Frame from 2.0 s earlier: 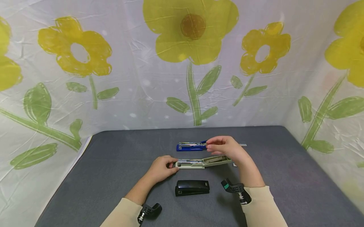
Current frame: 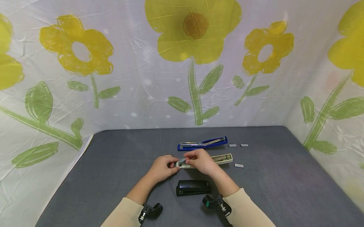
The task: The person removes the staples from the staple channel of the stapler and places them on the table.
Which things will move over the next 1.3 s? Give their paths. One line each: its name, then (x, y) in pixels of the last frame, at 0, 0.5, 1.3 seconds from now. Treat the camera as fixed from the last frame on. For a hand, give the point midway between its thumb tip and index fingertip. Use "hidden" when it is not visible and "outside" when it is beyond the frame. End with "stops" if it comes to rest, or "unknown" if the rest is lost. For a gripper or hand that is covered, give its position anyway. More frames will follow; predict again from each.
silver staple strip: (183, 161) (183, 160) (201, 157)
right hand: (181, 158) (182, 158) (201, 157)

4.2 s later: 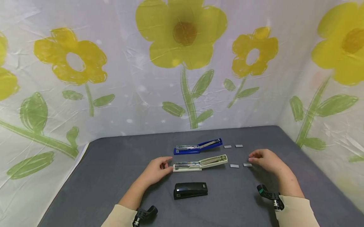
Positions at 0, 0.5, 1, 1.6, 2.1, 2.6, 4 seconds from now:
black stapler: (191, 190) (191, 190) (191, 190) (181, 190) (182, 191) (187, 189) (197, 190)
left hand: (170, 162) (172, 177) (174, 194) stops
right hand: (245, 158) (233, 150) (202, 168) (176, 188) (175, 190) (180, 183) (214, 179)

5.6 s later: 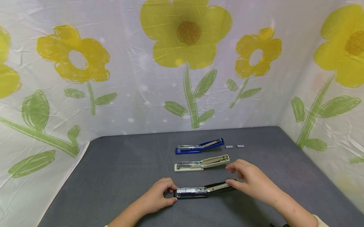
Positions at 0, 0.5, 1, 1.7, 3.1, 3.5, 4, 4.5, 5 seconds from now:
black stapler: (204, 191) (195, 193) stops
silver staple strip: (190, 190) (190, 190) (190, 190) (190, 190) (189, 190) (190, 186) (199, 181) (217, 177) (232, 175)
right hand: (222, 176) (206, 179) (194, 189) (192, 196) (186, 188) (189, 185) (200, 181) (216, 176) (230, 175)

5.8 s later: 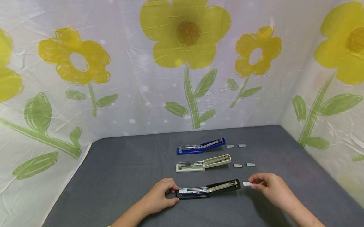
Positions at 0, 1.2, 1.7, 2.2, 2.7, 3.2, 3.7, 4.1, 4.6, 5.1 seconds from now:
silver staple strip: (247, 183) (244, 191) stops
right hand: (246, 184) (243, 188) (240, 174) (223, 170) (203, 176) (187, 190) (187, 194) (184, 194) (182, 190) (178, 188)

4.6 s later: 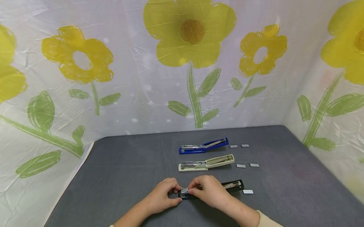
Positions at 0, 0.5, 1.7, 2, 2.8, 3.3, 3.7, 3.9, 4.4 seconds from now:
silver staple strip: (185, 190) (184, 190) (195, 182) (203, 180) (229, 175) (243, 176) (255, 180) (259, 183) (263, 191)
right hand: (185, 191) (181, 188) (194, 182) (202, 180) (227, 175) (241, 176) (253, 181) (256, 183) (261, 191)

